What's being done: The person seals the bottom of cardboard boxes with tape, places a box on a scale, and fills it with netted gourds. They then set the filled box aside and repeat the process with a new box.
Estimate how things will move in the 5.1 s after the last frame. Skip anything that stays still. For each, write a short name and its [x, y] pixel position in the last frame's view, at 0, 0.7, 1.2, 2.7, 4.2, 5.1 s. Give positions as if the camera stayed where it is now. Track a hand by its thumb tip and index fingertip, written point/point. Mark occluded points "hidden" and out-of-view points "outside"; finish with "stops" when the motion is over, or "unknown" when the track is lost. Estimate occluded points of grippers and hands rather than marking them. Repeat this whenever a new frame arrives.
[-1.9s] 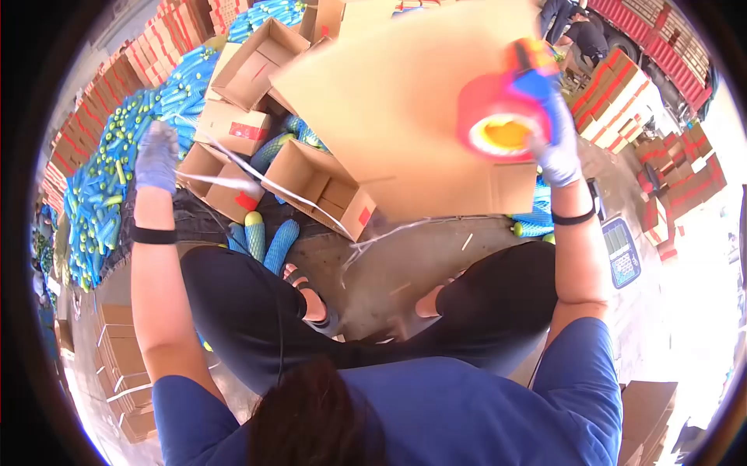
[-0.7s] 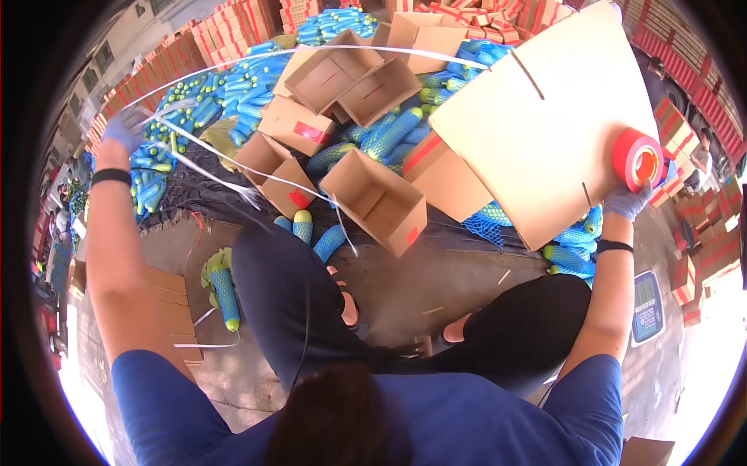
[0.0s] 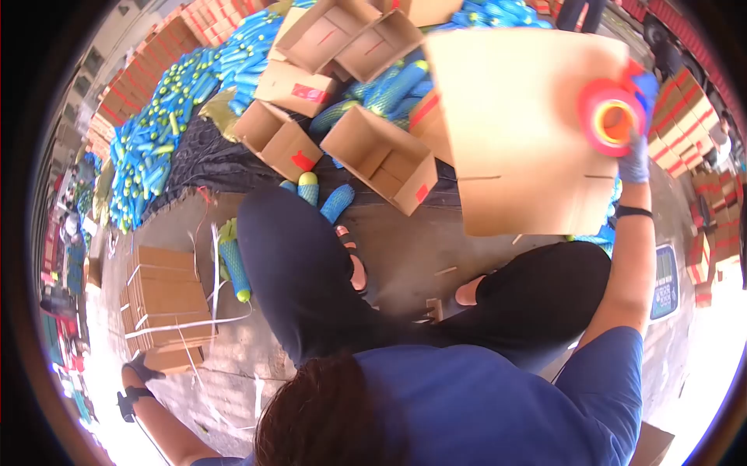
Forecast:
tape dispenser with red tape: [616, 113] [488, 235] [472, 207] [484, 176] [477, 197] [544, 170]
cardboard box: [531, 130] [484, 205] [478, 183] [494, 155] [483, 166] [503, 188]
cardboard box with red tape: [381, 158] [364, 178] [354, 156] [362, 157] stops
left hand: [162, 379]/[143, 356] [400, 224]/[391, 190] [371, 200]/[372, 194] [466, 142]/[459, 149] [449, 163]/[446, 156] [468, 170]/[450, 165]
right hand: [628, 126]/[622, 108] [522, 241]/[507, 211] [503, 210]/[492, 184] [503, 189]/[498, 164] [499, 202]/[496, 178] [562, 173]/[539, 171]

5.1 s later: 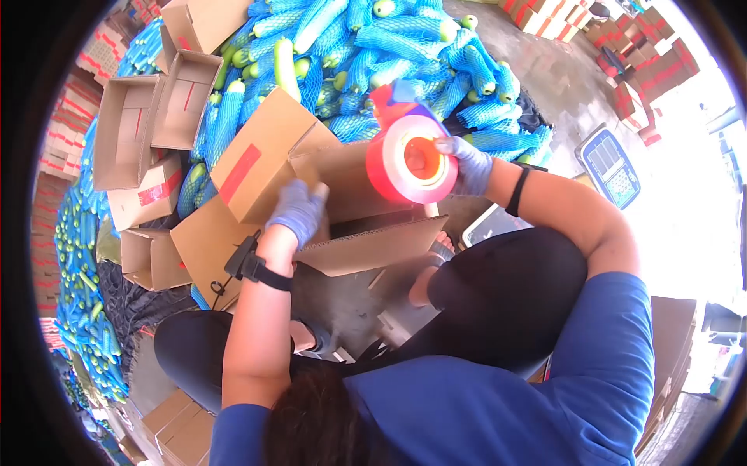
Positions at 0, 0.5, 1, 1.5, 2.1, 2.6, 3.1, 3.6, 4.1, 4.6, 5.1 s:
tape dispenser with red tape: [411, 149] [392, 189] [400, 122] [376, 222] [385, 164] [372, 165] [358, 197] [350, 203] [342, 207] [341, 205] [397, 187]
cardboard box: [368, 210] [359, 221] [362, 224] [348, 239] [350, 216] [355, 212] [346, 220] [343, 217] [343, 217] [345, 212] [351, 212]
left hand: [326, 193]/[306, 195] [340, 285]/[336, 262] [314, 217]/[305, 215] [277, 216]/[291, 199] [305, 206]/[293, 194] [306, 199]/[312, 190] [299, 198]/[307, 203] [314, 203]/[324, 208] [284, 228]/[289, 234] [298, 227]/[293, 217] [346, 244]/[319, 205]
right hand: [435, 145]/[405, 150] [404, 183]/[388, 178] [417, 125]/[405, 115] [381, 208]/[379, 200] [398, 160]/[386, 157] [390, 179]/[382, 150] [393, 212]/[349, 185] [385, 219]/[345, 197] [369, 219]/[343, 206] [367, 211]/[340, 203] [436, 194]/[399, 184]

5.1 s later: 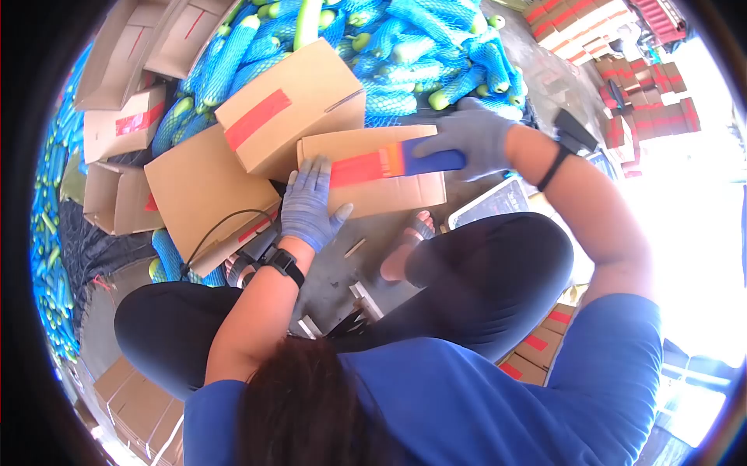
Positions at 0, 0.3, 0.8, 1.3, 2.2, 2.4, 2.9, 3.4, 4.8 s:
tape dispenser with red tape: [420, 157] [521, 159] [453, 174] [457, 153] [88, 167] [90, 331] [226, 403] [286, 373] hidden
cardboard box: [371, 171] [377, 168] [375, 164] [375, 164] [349, 210] [349, 210] [401, 187] [401, 197] [379, 194]
left hand: [345, 206]/[325, 159] [343, 204]/[328, 159] [411, 211]/[408, 164] [405, 171]/[402, 134] [80, 216]/[75, 198] [101, 351]/[95, 338] [232, 410]/[231, 406] [293, 381]/[289, 386] [311, 144]/[309, 154]
right hand: [457, 173]/[423, 154] [546, 172]/[518, 158] [443, 179]/[427, 169] [457, 156]/[455, 147] [304, 184]/[291, 90] [398, 115]/[403, 92] [417, 154]/[419, 119] [408, 159]/[413, 120] [416, 154]/[417, 144]

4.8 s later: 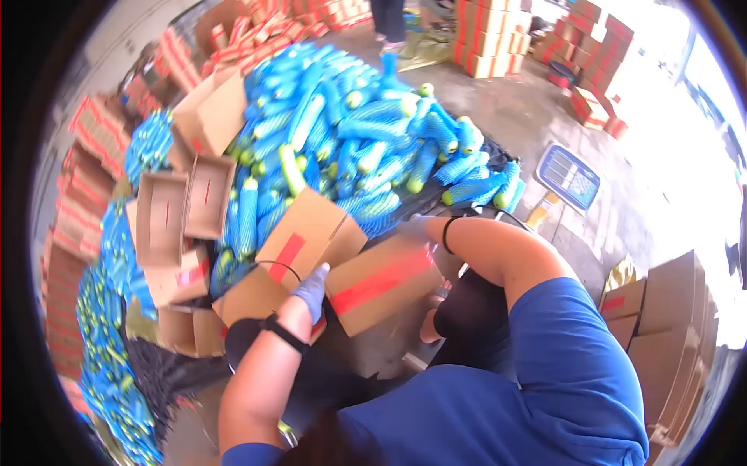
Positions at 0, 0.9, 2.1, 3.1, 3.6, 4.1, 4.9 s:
cardboard box: [383, 280] [475, 120] [554, 247] [537, 245] [536, 248] [539, 257] [552, 267]
cardboard box with red tape: [308, 236] [308, 236] [313, 231] [253, 251] [218, 403] [204, 403] [204, 403]
left hand: [315, 264]/[320, 270] [406, 183]/[397, 162] [304, 268]/[290, 273] [231, 314]/[219, 315] [257, 442]/[251, 447] [232, 246]/[229, 239] [298, 131]/[303, 130]
right hand: [398, 240]/[399, 231] [618, 194]/[568, 180] [589, 261]/[606, 255] [529, 285]/[533, 267] [496, 267]/[500, 247] [503, 255]/[509, 250] [357, 155]/[355, 139]

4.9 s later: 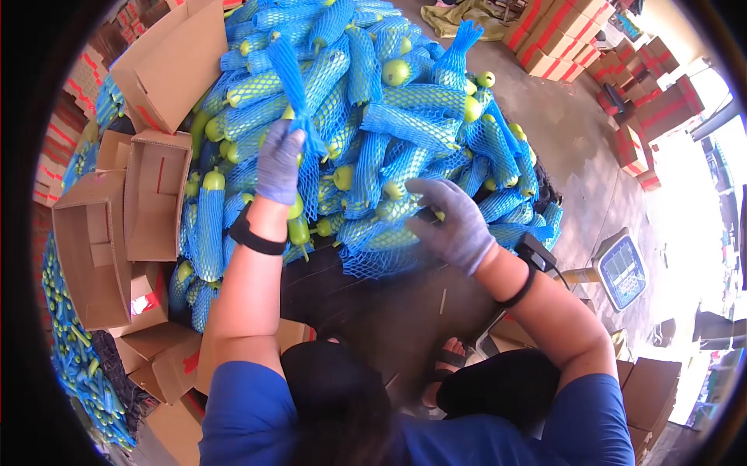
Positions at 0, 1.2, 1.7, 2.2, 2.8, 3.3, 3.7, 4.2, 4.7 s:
blue foam net sleeve: [294, 99] [333, 237] [323, 303] [358, 258] hidden [677, 389] [677, 407] [624, 443] [656, 402]
green gourd: [292, 192] [292, 192] [278, 179] [385, 246] [637, 398] [616, 400] [626, 425] [618, 450] [653, 391]
left hand: [299, 132]/[307, 124] [329, 243]/[351, 229] [338, 300]/[339, 282] [361, 222]/[359, 203] [624, 407]/[656, 373] [598, 392]/[614, 294] [597, 398]/[618, 323] [586, 448]/[624, 400] [541, 350]/[547, 323]
right hand: [413, 226]/[414, 188] [398, 171]/[380, 178] [278, 189]/[257, 186] [404, 317]/[401, 139] [587, 367]/[631, 316] [591, 382]/[601, 365] [606, 400]/[635, 384] [637, 437]/[651, 394] [632, 367]/[645, 339]

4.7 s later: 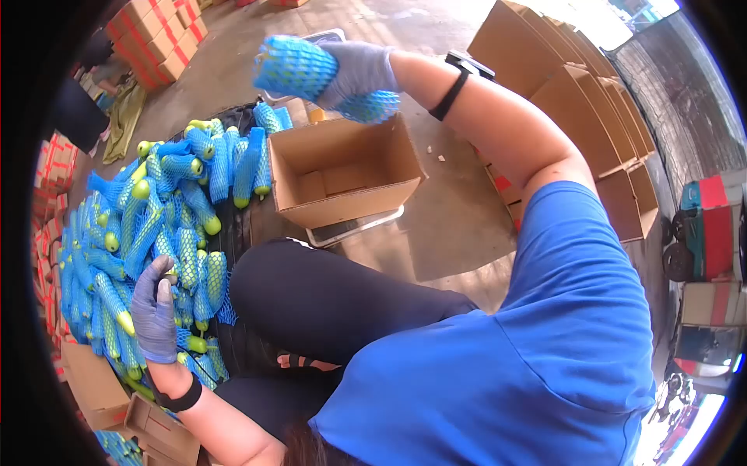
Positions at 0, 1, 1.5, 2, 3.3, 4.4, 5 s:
cardboard box: [347, 170] [282, 182] [236, 203] stops
blue foam net sleeve: [324, 78] [251, 191] [251, 191] hidden hidden hidden hidden
green gourd: [327, 79] [251, 191] [251, 191] hidden hidden hidden hidden
gourd in blue net: hidden [159, 249] [149, 230] [216, 187] [208, 202] hidden hidden
gourd in blue net: hidden hidden hidden hidden [176, 209] [335, 185] hidden
gourd in blue net: hidden hidden hidden hidden hidden [167, 247] [222, 204]
left hand: [167, 279]/[165, 259] [172, 253]/[147, 256] [147, 250]/[134, 238] [208, 211]/[189, 181] [172, 247]/[155, 222] [183, 252]/[174, 259] [216, 237]/[222, 195]
right hand: [318, 104]/[305, 75] [289, 159]/[290, 146] [256, 140]/[251, 123] [245, 200]/[229, 164] [211, 199]/[183, 181] [343, 191]/[339, 173] [245, 209]/[211, 191]

